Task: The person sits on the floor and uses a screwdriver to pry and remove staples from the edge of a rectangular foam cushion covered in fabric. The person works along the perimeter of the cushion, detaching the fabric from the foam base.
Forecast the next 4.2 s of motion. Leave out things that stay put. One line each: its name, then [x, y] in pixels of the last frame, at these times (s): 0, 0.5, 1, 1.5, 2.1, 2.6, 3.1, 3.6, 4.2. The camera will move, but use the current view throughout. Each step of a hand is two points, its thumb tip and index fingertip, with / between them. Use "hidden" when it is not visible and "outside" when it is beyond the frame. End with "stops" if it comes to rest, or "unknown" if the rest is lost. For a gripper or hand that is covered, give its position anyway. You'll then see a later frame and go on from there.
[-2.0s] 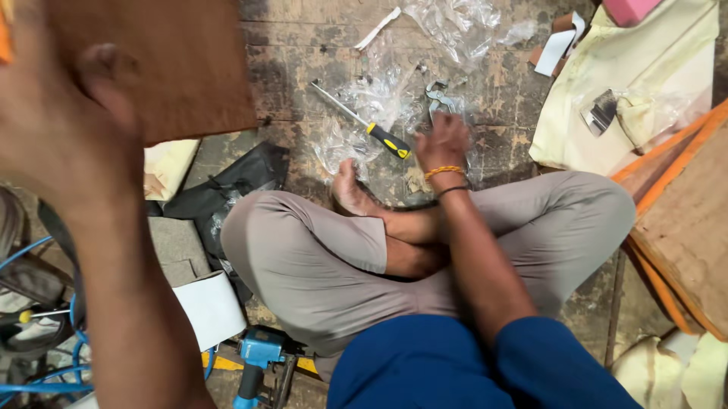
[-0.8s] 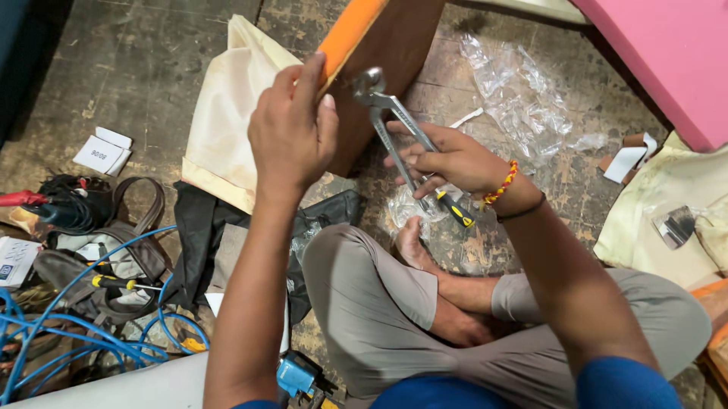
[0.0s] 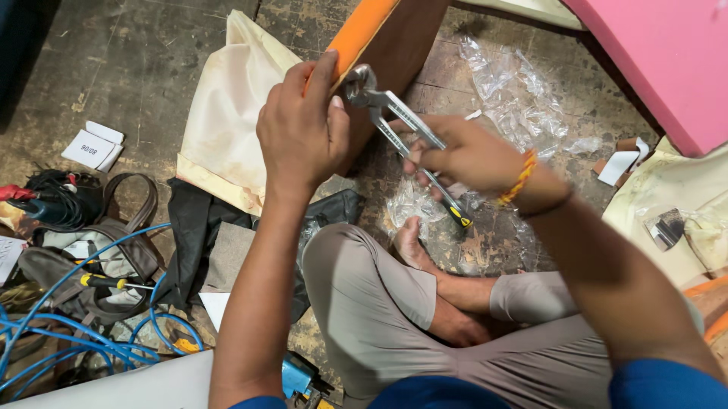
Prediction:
orange foam cushion with plywood back: [384, 55] [382, 81] [384, 82] [372, 90] [380, 100] [424, 112] [495, 178] outside outside
metal pincers: [392, 123] [456, 214] [465, 257] [498, 297] stops
left hand: [333, 103]/[330, 50] [355, 124]/[340, 85] [368, 154]/[351, 123] [378, 162]/[357, 129] [383, 186]/[367, 164] [425, 309]/[414, 292] outside outside/[614, 385] [553, 403]/[565, 371]
right hand: [418, 159]/[395, 129] [455, 229]/[452, 206] [485, 285]/[476, 257] outside outside [580, 339]/[599, 264] [614, 324]/[611, 300] outside outside

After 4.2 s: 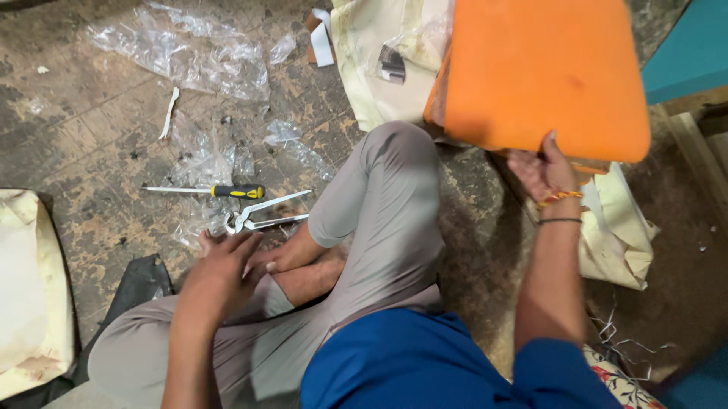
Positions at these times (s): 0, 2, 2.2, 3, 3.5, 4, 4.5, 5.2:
orange foam cushion with plywood back: [544, 68] hidden [504, 63] stops
black and yellow screwdriver: [214, 191] [214, 191] [214, 191] [214, 191] [214, 191] [214, 191] [280, 168] [411, 76]
cream fabric-covered cushion with printed plywood back: hidden hidden hidden [173, 95] [179, 110] [183, 137] [162, 121] [162, 159]
left hand: [266, 266]/[259, 234] [283, 183]/[278, 177] [248, 169]/[238, 161] [186, 166]/[167, 174] [158, 175]/[145, 180] [150, 196]/[133, 202] [144, 196]/[129, 188] [137, 241]/[123, 248]
right hand: [551, 136]/[529, 140] outside unknown

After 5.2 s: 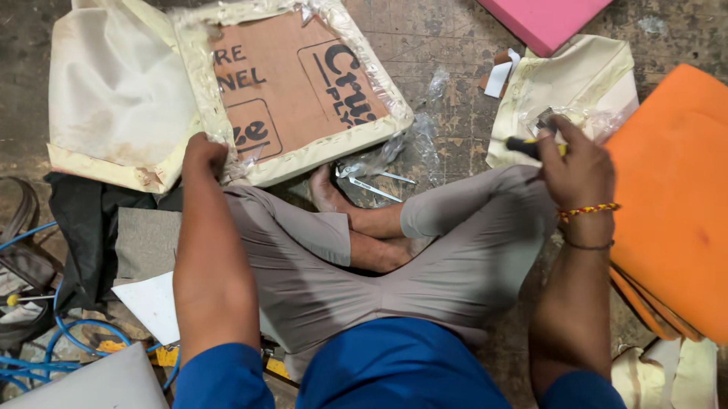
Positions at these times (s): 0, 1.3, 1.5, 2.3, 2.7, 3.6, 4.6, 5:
black and yellow screwdriver: [548, 148] [438, 159] [401, 196] [408, 188] [406, 186] [396, 189] [394, 180] [383, 187]
cream fabric-covered cushion with printed plywood back: [293, 89] [281, 109] [281, 109] [285, 91] [287, 93] [283, 96] [278, 94] [279, 100]
left hand: [233, 138]/[218, 136] [391, 117]/[388, 96] [349, 150]/[356, 151] [368, 134]/[368, 133] [362, 135]/[359, 132] [341, 129]/[352, 131] stops
right hand: [543, 139]/[554, 127] [419, 180]/[416, 180] [392, 204]/[395, 190] [399, 177]/[395, 167] [393, 180]/[395, 162] [378, 184]/[379, 164] [373, 176]/[372, 156] [364, 182]/[365, 163]

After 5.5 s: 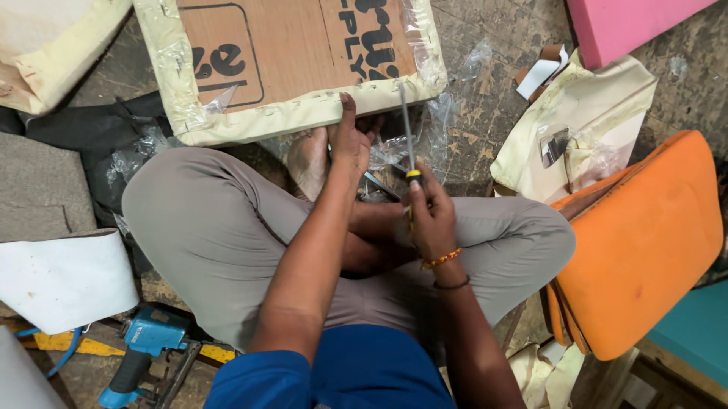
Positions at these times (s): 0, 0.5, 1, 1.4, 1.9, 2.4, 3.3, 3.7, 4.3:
black and yellow screwdriver: [413, 174] [416, 164] [410, 172] [412, 169] [409, 168] [400, 156] [402, 175] [379, 177] [370, 174]
cream fabric-covered cushion with printed plywood back: [290, 45] [290, 47] [277, 47] [279, 51] [267, 45] [255, 45] [263, 50] [273, 53] [280, 55]
left hand: [344, 97]/[350, 92] [346, 95]/[351, 89] [340, 94]/[350, 87] [341, 94]/[349, 90] [336, 94]/[346, 87] [337, 94]/[344, 87] [331, 97]/[345, 90] [312, 113]/[346, 100] [313, 106]/[344, 93]
right hand: [413, 186]/[414, 163] [415, 173]/[421, 152] [411, 181]/[414, 159] [408, 183]/[414, 160] [407, 177]/[413, 155] [403, 163]/[405, 143] [404, 184]/[405, 162] [381, 190]/[382, 165] [377, 182]/[367, 165]

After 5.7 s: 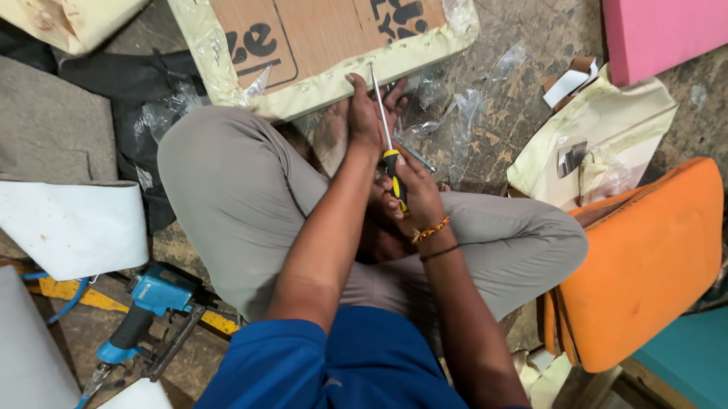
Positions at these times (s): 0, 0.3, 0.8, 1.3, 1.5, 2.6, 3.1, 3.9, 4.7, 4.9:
black and yellow screwdriver: [390, 153] [401, 154] [389, 148] [388, 146] [400, 139] [462, 141] [440, 163] [419, 169] [423, 167] [428, 161]
cream fabric-covered cushion with printed plywood back: [318, 32] [322, 27] [320, 28] [318, 26] [322, 15] [349, 8] [348, 16] [346, 35] stops
left hand: [348, 73]/[382, 68] [349, 72]/[384, 68] [341, 72]/[369, 68] [343, 63]/[376, 59] [352, 55]/[383, 54] [408, 65]/[425, 69] [400, 111]/[385, 74] [359, 108]/[364, 62] [361, 102]/[365, 61] [361, 102]/[365, 61]
right hand: [401, 163]/[390, 149] [401, 167]/[402, 145] [388, 163]/[392, 137] [391, 158]/[392, 138] [401, 152]/[404, 128] [467, 157]/[465, 132] [442, 180]/[447, 153] [419, 183]/[423, 159] [418, 184]/[427, 155] [425, 180]/[433, 152]

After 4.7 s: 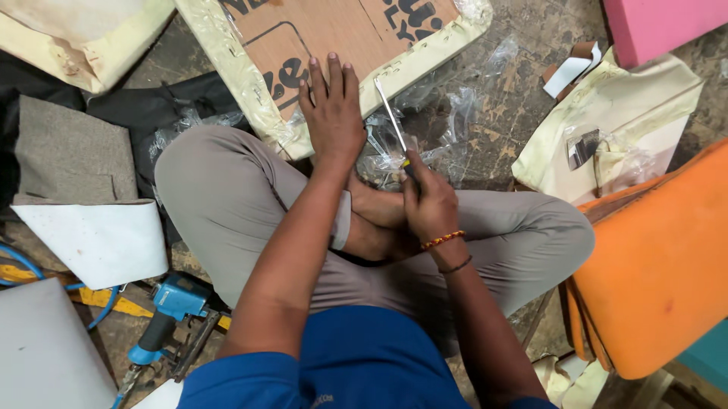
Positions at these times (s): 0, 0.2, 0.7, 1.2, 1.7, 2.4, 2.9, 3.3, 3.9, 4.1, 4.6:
black and yellow screwdriver: [407, 161] [411, 155] [403, 159] [396, 169] [390, 169] [386, 167] [389, 172] [381, 167] [381, 187] [385, 178] [373, 187]
left hand: [346, 104]/[344, 66] [347, 104]/[344, 65] [344, 104]/[344, 64] [342, 114]/[343, 66] [341, 114]/[341, 64] [346, 111]/[335, 53] [245, 28]/[192, 7] [265, 34]/[204, 36] [264, 39]/[193, 40] [266, 40]/[200, 42] [271, 34]/[200, 36]
right hand: [404, 179]/[410, 150] [409, 174]/[415, 146] [401, 167]/[404, 145] [396, 186]/[400, 159] [388, 178]/[389, 155] [391, 175]/[386, 156] [390, 192]/[390, 165] [381, 194]/[382, 164] [379, 200]/[381, 174] [384, 201]/[386, 172] [374, 197]/[377, 171]

